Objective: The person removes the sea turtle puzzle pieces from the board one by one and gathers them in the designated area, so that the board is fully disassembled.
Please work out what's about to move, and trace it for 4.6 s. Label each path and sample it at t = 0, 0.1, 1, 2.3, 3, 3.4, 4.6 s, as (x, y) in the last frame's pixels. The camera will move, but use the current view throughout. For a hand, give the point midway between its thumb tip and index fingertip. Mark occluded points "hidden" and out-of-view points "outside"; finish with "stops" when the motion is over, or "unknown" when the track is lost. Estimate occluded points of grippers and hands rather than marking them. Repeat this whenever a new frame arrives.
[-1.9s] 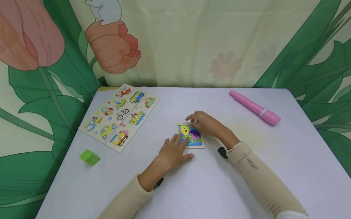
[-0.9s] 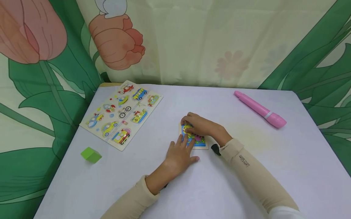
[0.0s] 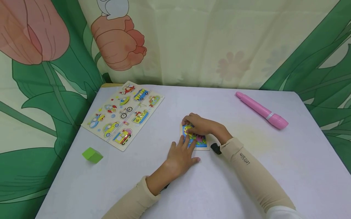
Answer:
blue corner puzzle piece with yellow turtle head: (187, 128) (187, 128) (186, 129) (213, 119) stops
right hand: (187, 130) (186, 129) (188, 128) (216, 116) (194, 128) (191, 130) (193, 128)

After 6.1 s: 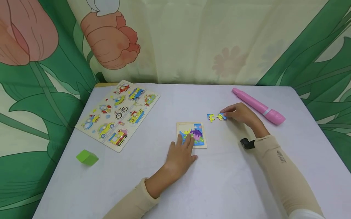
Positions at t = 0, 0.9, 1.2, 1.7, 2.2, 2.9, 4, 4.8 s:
blue corner puzzle piece with purple tip: (198, 127) (198, 127) (198, 127) (198, 127) (198, 127) (199, 125) (233, 117) (233, 117)
right hand: (225, 114) (215, 117) (200, 127) (199, 130) (198, 129) (202, 124) (236, 115) (236, 114)

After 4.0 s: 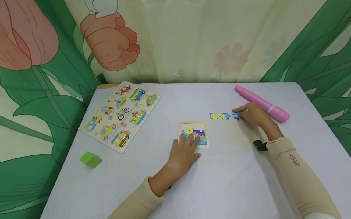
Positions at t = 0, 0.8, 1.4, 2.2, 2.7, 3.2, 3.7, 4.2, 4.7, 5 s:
blue edge puzzle piece with yellow flipper: (185, 133) (185, 133) (185, 133) (186, 134) (187, 133) (189, 134) (215, 123) (215, 127) stops
left hand: (202, 147) (201, 149) (200, 154) (200, 156) stops
right hand: (238, 113) (238, 112) (208, 118) (190, 135) (189, 135) (193, 131) (219, 121) (219, 124) stops

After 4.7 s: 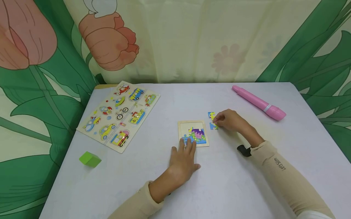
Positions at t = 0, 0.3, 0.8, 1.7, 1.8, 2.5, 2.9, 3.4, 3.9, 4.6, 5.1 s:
yellow, green and purple puzzle piece: (193, 133) (193, 133) (193, 133) (193, 132) (193, 132) (193, 131) (192, 131) (213, 124) (227, 126) stops
right hand: (217, 124) (217, 124) (212, 123) (195, 132) (194, 132) (194, 132) (194, 131) (215, 121) (230, 123) (228, 123) (209, 129)

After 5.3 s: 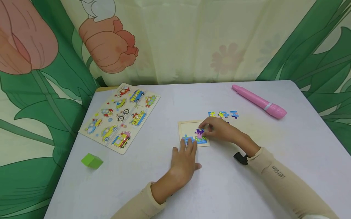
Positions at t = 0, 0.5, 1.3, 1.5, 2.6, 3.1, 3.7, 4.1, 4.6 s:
puzzle piece with purple turtle shell: (200, 131) (200, 132) (219, 129) (231, 125) (238, 124) stops
right hand: (204, 132) (203, 133) (221, 131) (234, 127) (241, 124) (220, 130) (189, 137) stops

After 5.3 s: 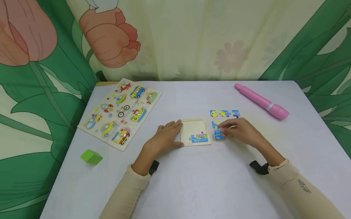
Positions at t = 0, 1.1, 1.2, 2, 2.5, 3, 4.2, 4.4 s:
blue edge puzzle piece with green flipper: (195, 139) (195, 139) (195, 139) (194, 138) (195, 138) (195, 138) (233, 138) (232, 138)
right hand: (222, 130) (223, 134) (223, 134) (197, 138) (197, 138) (198, 138) (235, 134) (234, 135)

